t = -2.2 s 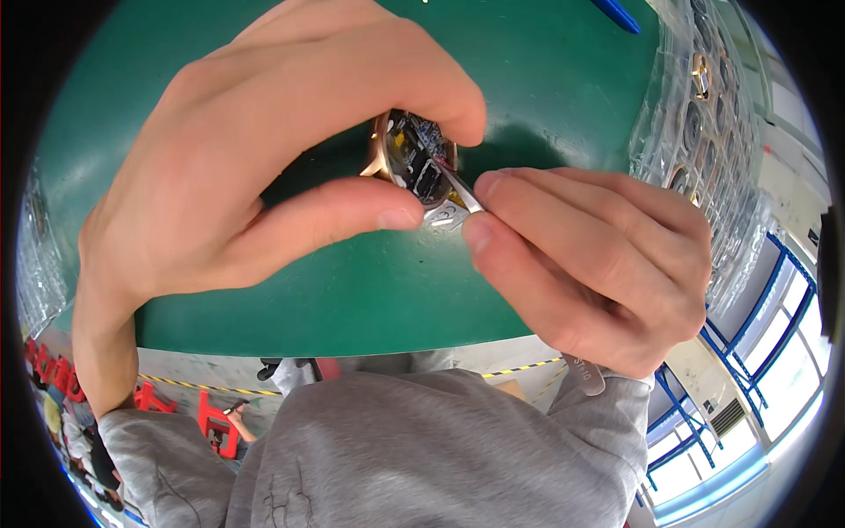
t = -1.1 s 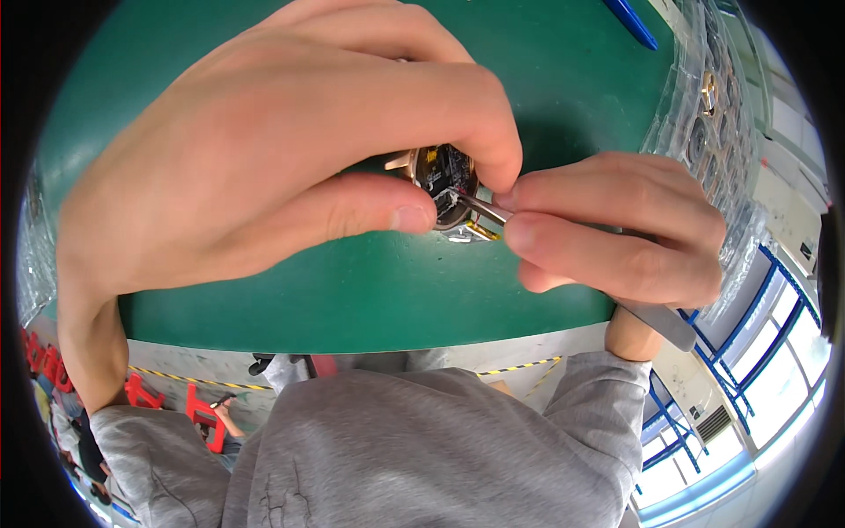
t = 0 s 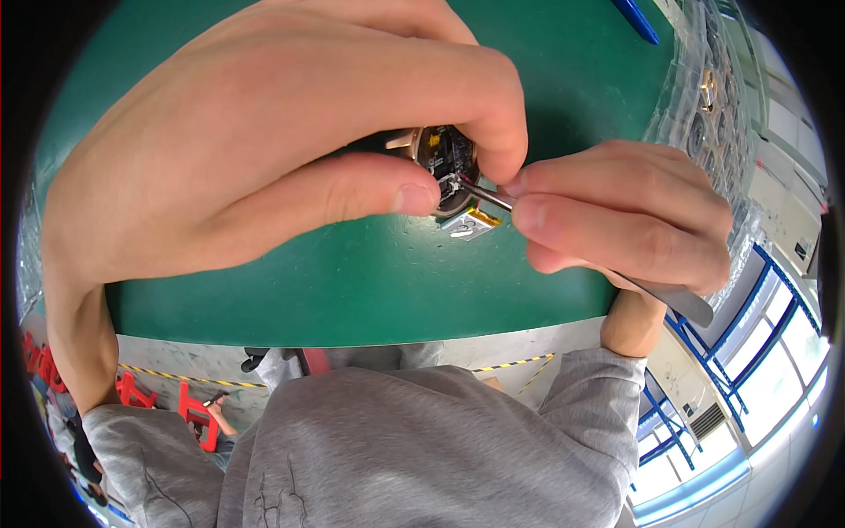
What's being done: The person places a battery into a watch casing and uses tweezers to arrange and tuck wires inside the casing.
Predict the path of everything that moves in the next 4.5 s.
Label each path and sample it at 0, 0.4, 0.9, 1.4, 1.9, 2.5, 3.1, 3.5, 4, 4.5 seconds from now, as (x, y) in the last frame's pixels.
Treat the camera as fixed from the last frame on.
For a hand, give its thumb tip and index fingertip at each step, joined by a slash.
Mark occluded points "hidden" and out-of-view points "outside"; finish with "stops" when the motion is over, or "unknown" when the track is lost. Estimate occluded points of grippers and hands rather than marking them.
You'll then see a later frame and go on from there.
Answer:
rose gold watch casing: (444, 166) (436, 166) (455, 156) (479, 144) (437, 132) (453, 133) (454, 134) (429, 125) stops
small silver battery with yellow tape: (469, 223) (468, 226) (475, 224) (483, 220) (447, 206) (448, 208) (453, 209) (428, 204) stops
metal tweezers: (584, 251) (600, 238) (601, 256) (619, 237) (618, 152) (603, 132) (613, 144) (617, 115) (606, 116) (605, 97)
right hand: (522, 258)/(531, 207) (522, 279)/(525, 194) (546, 306)/(536, 199) (533, 252)/(526, 169) (526, 161)/(517, 138) (530, 144)/(515, 114) (531, 150)/(519, 135) (557, 136)/(531, 120) (544, 137)/(520, 110) (560, 112)/(517, 107)

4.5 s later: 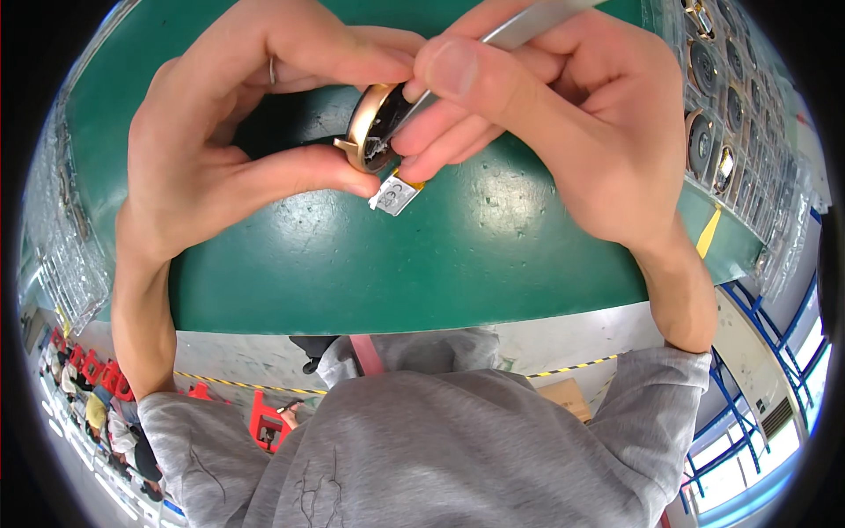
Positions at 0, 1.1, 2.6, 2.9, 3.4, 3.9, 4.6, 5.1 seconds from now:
rose gold watch casing: (376, 127) (381, 128) (389, 130) (381, 123) (384, 122) (379, 111) stops
metal tweezers: (502, 37) (492, 54) (546, 70) (534, 71) (553, 72) (538, 50) (524, 34) (541, 55)
left hand: (337, 193)/(333, 75) (337, 191)/(346, 74) (349, 197)/(350, 71) (337, 191)/(336, 70) (331, 200)/(338, 65) (402, 167)/(374, 26) (361, 191)/(359, 44) (376, 203)/(364, 52)
right hand: (450, 71)/(421, 83) (443, 110)/(410, 111) (463, 121)/(432, 87) (454, 120)/(426, 90) (462, 124)/(434, 95) (463, 123)/(436, 95) (471, 119)/(446, 96) (472, 123)/(447, 100)

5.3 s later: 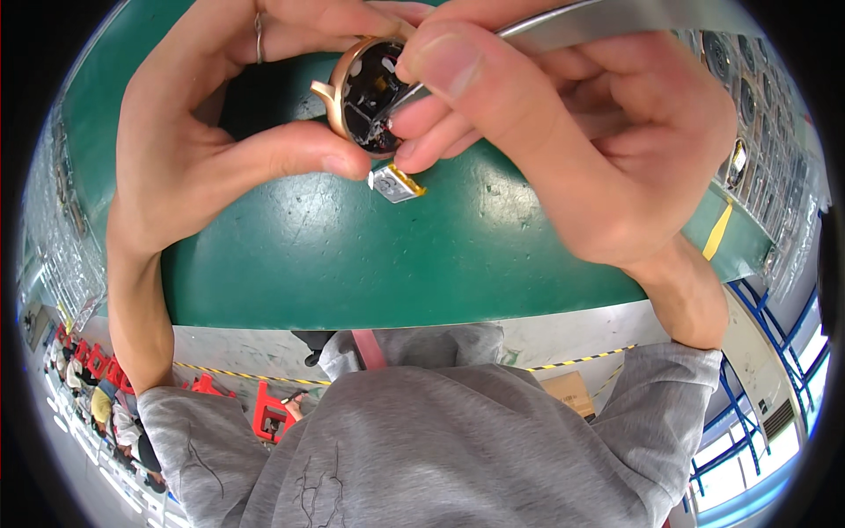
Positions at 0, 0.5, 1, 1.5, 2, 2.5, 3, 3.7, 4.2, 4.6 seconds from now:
rose gold watch casing: (371, 95) (371, 96) (371, 102) (375, 104) (380, 104) (379, 105) (378, 107) (384, 114) (400, 122) (403, 134)
small silver battery with yellow tape: (396, 183) (393, 182) (385, 183) (388, 185) (392, 188) (392, 189) (391, 191) (394, 195) (393, 190) (382, 204)
metal tweezers: (548, 28) (542, 27) (560, 56) (563, 48) (562, 40) (574, 73) (573, 56) (561, 37) (634, 73) (628, 46)
left hand: (369, 192)/(356, 35) (331, 188)/(325, 31) (317, 192)/(305, 56) (329, 187)/(325, 41) (330, 185)/(325, 48) (326, 179)/(312, 60) (328, 190)/(319, 56) (332, 195)/(329, 65) (371, 205)/(392, 68) (388, 210)/(406, 88)
right hand: (474, 101)/(442, 81) (476, 93)/(450, 79) (479, 90)/(452, 76) (485, 87)/(456, 73) (488, 84)/(462, 75) (492, 84)/(467, 75) (499, 78)/(468, 73) (510, 60)/(481, 61) (527, 90)/(504, 88) (542, 94)/(524, 113)

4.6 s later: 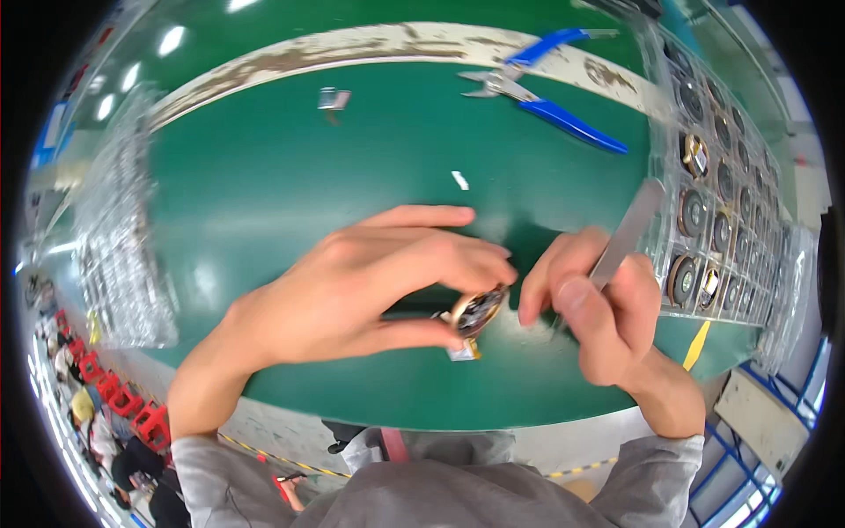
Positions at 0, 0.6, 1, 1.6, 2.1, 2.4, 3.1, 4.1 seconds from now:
rose gold watch casing: (479, 310) (494, 265) (492, 242) (374, 425) (382, 415) (427, 282) (454, 245) (463, 261)
small silver battery with yellow tape: (463, 350) (490, 308) (491, 292) (370, 425) (353, 395) (413, 240) (459, 233) (455, 254)
metal tweezers: (611, 259) hidden hidden (497, 231) (486, 261) (570, 224) (583, 279) (583, 316)
left hand: (463, 351)/(486, 286) (490, 306)/(504, 238) (495, 280)/(497, 217) (356, 423)/(367, 420) (376, 429)/(371, 424) (428, 313)/(399, 286) (428, 271)/(500, 188) (452, 300)/(486, 224)
right hand: (558, 297)/(547, 304) (519, 253)/(523, 237) (527, 203)/(541, 208) (504, 238)/(527, 240) (491, 268)/(504, 261) (538, 234)/(511, 240) (536, 274)/(522, 246) (516, 297)/(506, 277)

